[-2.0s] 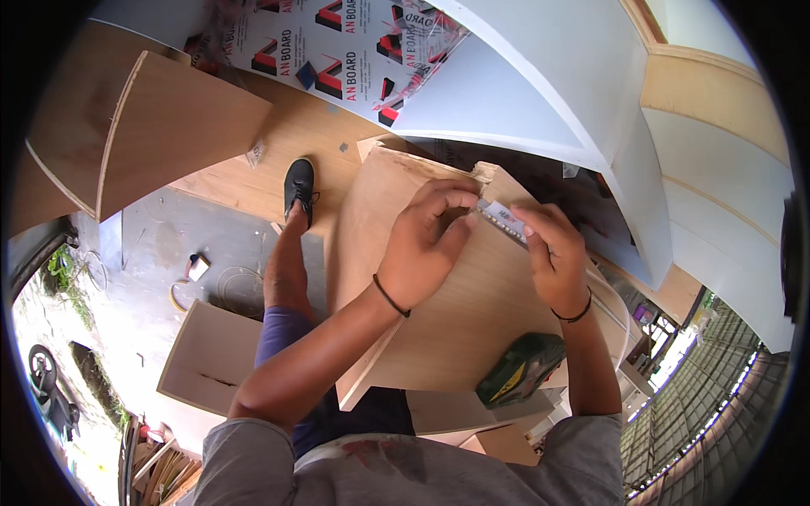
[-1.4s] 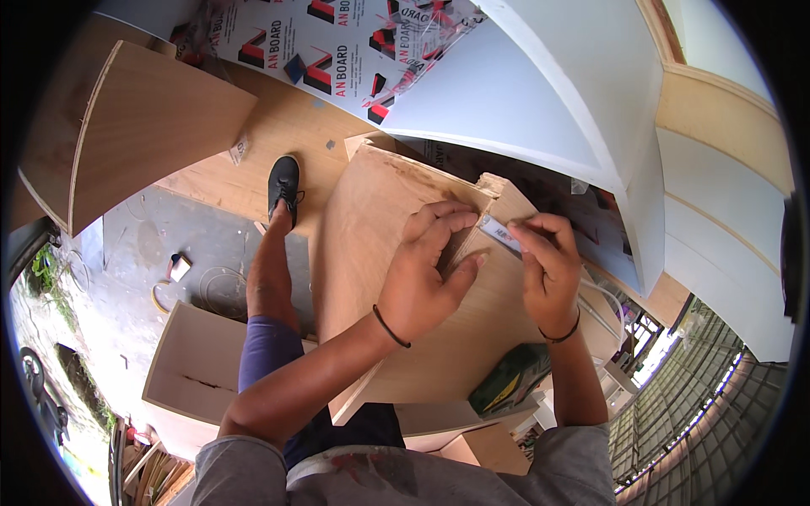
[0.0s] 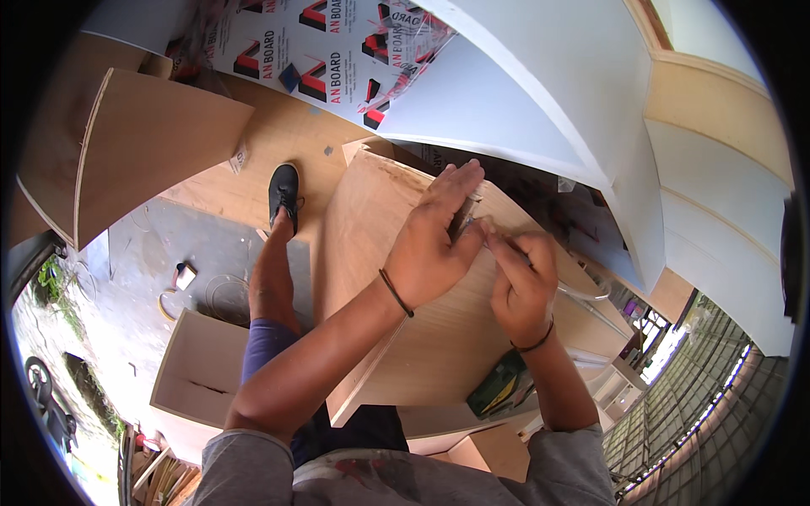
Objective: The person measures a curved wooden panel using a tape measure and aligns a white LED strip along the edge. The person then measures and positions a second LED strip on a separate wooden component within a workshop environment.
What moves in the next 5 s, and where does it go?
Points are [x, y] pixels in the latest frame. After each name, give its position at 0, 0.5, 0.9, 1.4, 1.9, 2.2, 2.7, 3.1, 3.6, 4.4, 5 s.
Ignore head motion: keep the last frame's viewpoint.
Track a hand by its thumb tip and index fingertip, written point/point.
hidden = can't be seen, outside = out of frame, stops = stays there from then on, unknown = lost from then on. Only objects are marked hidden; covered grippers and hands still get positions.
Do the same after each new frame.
long white LED diffuser strip: [576, 293] [495, 245] [492, 246] [483, 245] [476, 240] [484, 245] [523, 263] [516, 260] [517, 259] [532, 267] [519, 266]
left hand: [474, 222]/[473, 170] [464, 220]/[469, 170] [459, 222]/[464, 166] [457, 229]/[464, 168] [457, 228]/[461, 168] [466, 232]/[463, 169] [456, 231]/[442, 202] [446, 229]/[437, 204] [446, 229]/[439, 207] [474, 240]/[492, 228] [464, 251]/[482, 244]
right hand: [505, 261]/[489, 234] [508, 260]/[510, 248] [505, 260]/[504, 249] [503, 272]/[498, 249] [491, 247]/[514, 234] [492, 244]/[525, 202] [526, 278]/[538, 263] [528, 264]/[531, 265] [530, 266]/[533, 267] [538, 274]/[538, 267] [525, 281]/[528, 271]

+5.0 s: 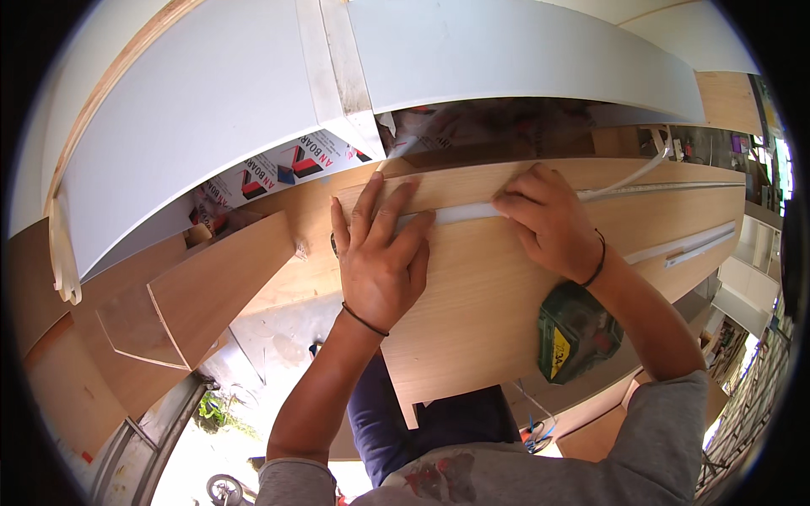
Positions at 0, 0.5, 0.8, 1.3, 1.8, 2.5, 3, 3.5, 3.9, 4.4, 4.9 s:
long white LED diffuser strip: [486, 210] [480, 210] [450, 214] [550, 194] [556, 198] [558, 201] [553, 202] [553, 202] [552, 201] [593, 196] [590, 195]
left hand: [415, 236]/[425, 219] [419, 246]/[429, 221] [423, 248]/[433, 221] [457, 211]/[456, 202] [472, 213]/[481, 205] [474, 221]/[480, 197] [478, 205]/[453, 171] [492, 203]/[467, 165] [511, 201]/[487, 171] [538, 202]/[509, 168] [546, 204]/[513, 171]
right hand: [513, 218]/[500, 207] [508, 234]/[497, 217] [459, 192]/[470, 145] [566, 200]/[568, 181] [587, 200]/[582, 193] [586, 208]/[580, 200] [583, 208]/[576, 201] [579, 210]/[575, 201] [579, 210]/[574, 201] [617, 197]/[615, 192] [614, 206]/[609, 195]

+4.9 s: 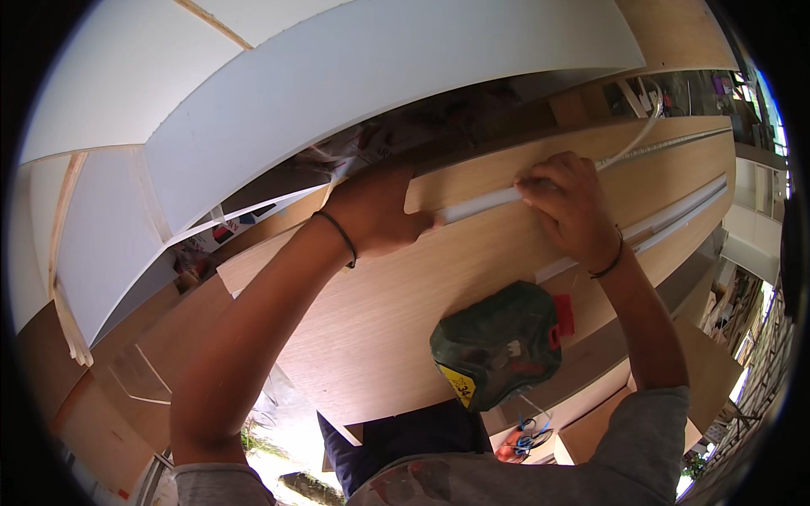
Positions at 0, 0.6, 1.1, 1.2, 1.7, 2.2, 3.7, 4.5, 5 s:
long white LED diffuser strip: [496, 197] [473, 201] [475, 204] [497, 194] [531, 182] [534, 184] [530, 180] [524, 179] [520, 168]
left hand: [435, 223]/[401, 191] [412, 220]/[395, 173] [347, 247]/[327, 207] [347, 238]/[326, 198] [454, 209]/[465, 188] [453, 215]/[470, 205] [505, 182]/[472, 150] [505, 182]/[478, 146] [495, 179]/[459, 144]
right hand: [535, 202]/[523, 191] [517, 196]/[513, 186] [538, 195]/[531, 187] [560, 180]/[554, 171] [579, 176]/[568, 168] [585, 181]/[569, 170] [551, 177]/[563, 169] [539, 174]/[565, 137] [542, 162]/[569, 136]

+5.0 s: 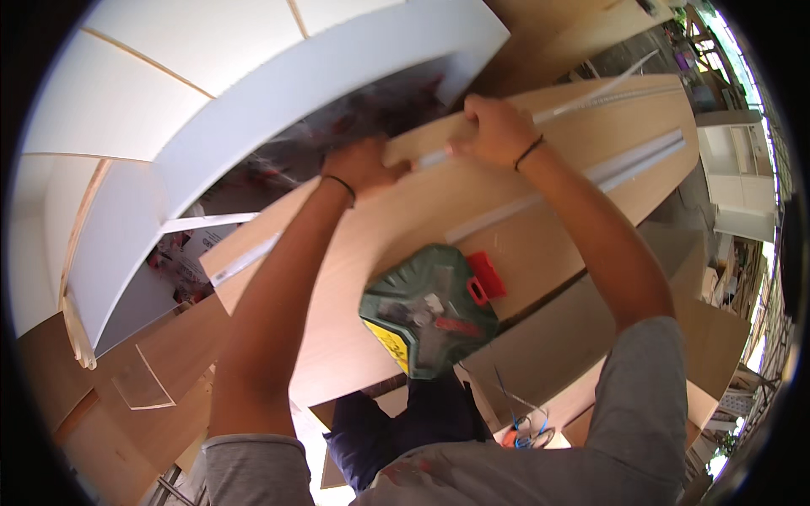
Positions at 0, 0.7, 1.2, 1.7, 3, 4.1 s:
long white LED diffuser strip: [434, 158] [452, 129] [470, 145] [471, 151] [477, 149] [489, 139]
left hand: [412, 171]/[384, 151] [398, 148]/[359, 136] [389, 182]/[355, 161] [403, 186]/[368, 164] [459, 162]/[426, 145] [478, 143]/[442, 126]
right hand: [450, 148]/[473, 120] [479, 123]/[498, 115] [504, 137]/[501, 134] [516, 142]/[501, 135] [510, 152]/[494, 142] [516, 143]/[506, 137]

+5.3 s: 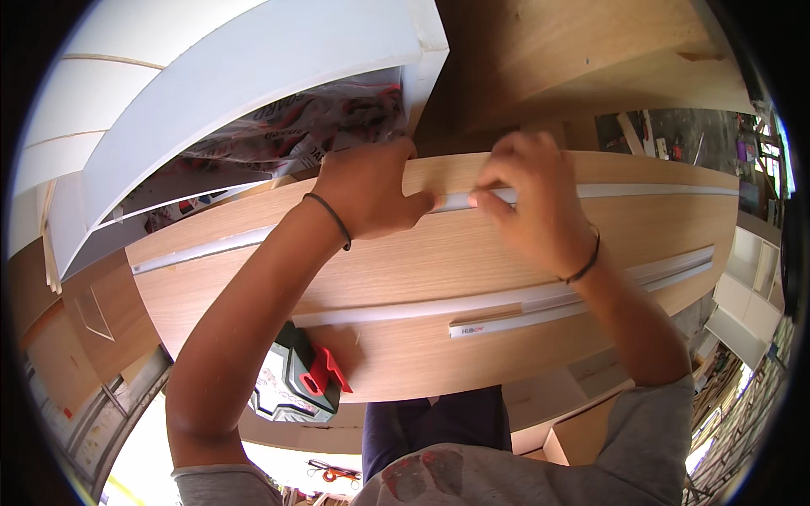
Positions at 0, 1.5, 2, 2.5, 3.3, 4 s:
long white LED diffuser strip: [456, 201] [388, 201] [463, 194] [420, 199] [407, 186] [388, 186]
left hand: [425, 203]/[403, 164] [230, 215]/[214, 184] [229, 248]/[210, 210] [224, 242]/[189, 210] [205, 259]/[198, 242] [186, 267]/[183, 246]
right hand: [483, 197]/[484, 185] [599, 196]/[596, 176] [609, 197]/[613, 175] [635, 203]/[636, 179] [673, 190]/[678, 173] [672, 192]/[676, 173]

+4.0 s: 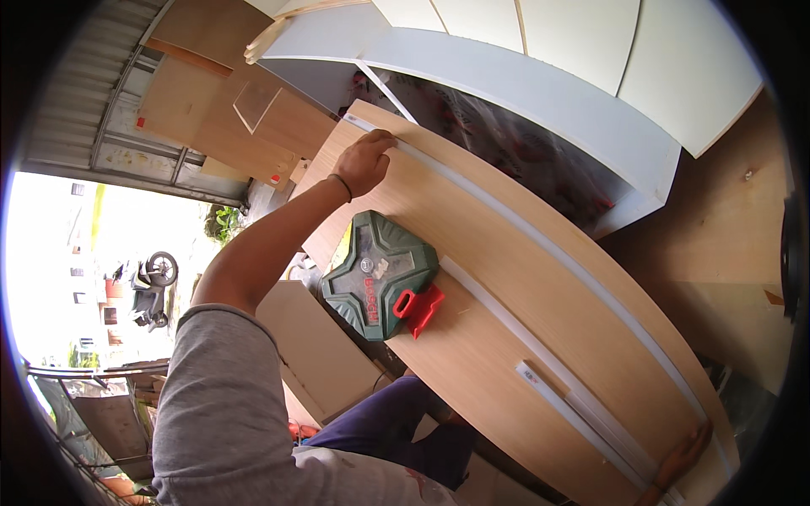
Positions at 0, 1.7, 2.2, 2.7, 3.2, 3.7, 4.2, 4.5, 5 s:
long white LED diffuser strip: [557, 252] [545, 295] [598, 313] [530, 331] [625, 344] [623, 327] [617, 330] stops
left hand: [382, 156]/[393, 144] [418, 143]/[430, 128] [579, 281]/[597, 244] [580, 228]/[585, 226] [568, 256]/[582, 234] [603, 311]/[600, 271] [607, 320]/[600, 283] [607, 322]/[608, 285] [602, 316]/[610, 281]
right hand: [695, 433]/[708, 421] [697, 451]/[711, 439] [692, 436]/[708, 422] [713, 466]/[721, 463] [712, 453]/[719, 452] [655, 362]/[678, 337] [642, 353]/[661, 333] [633, 349]/[657, 334] [660, 375]/[677, 344]

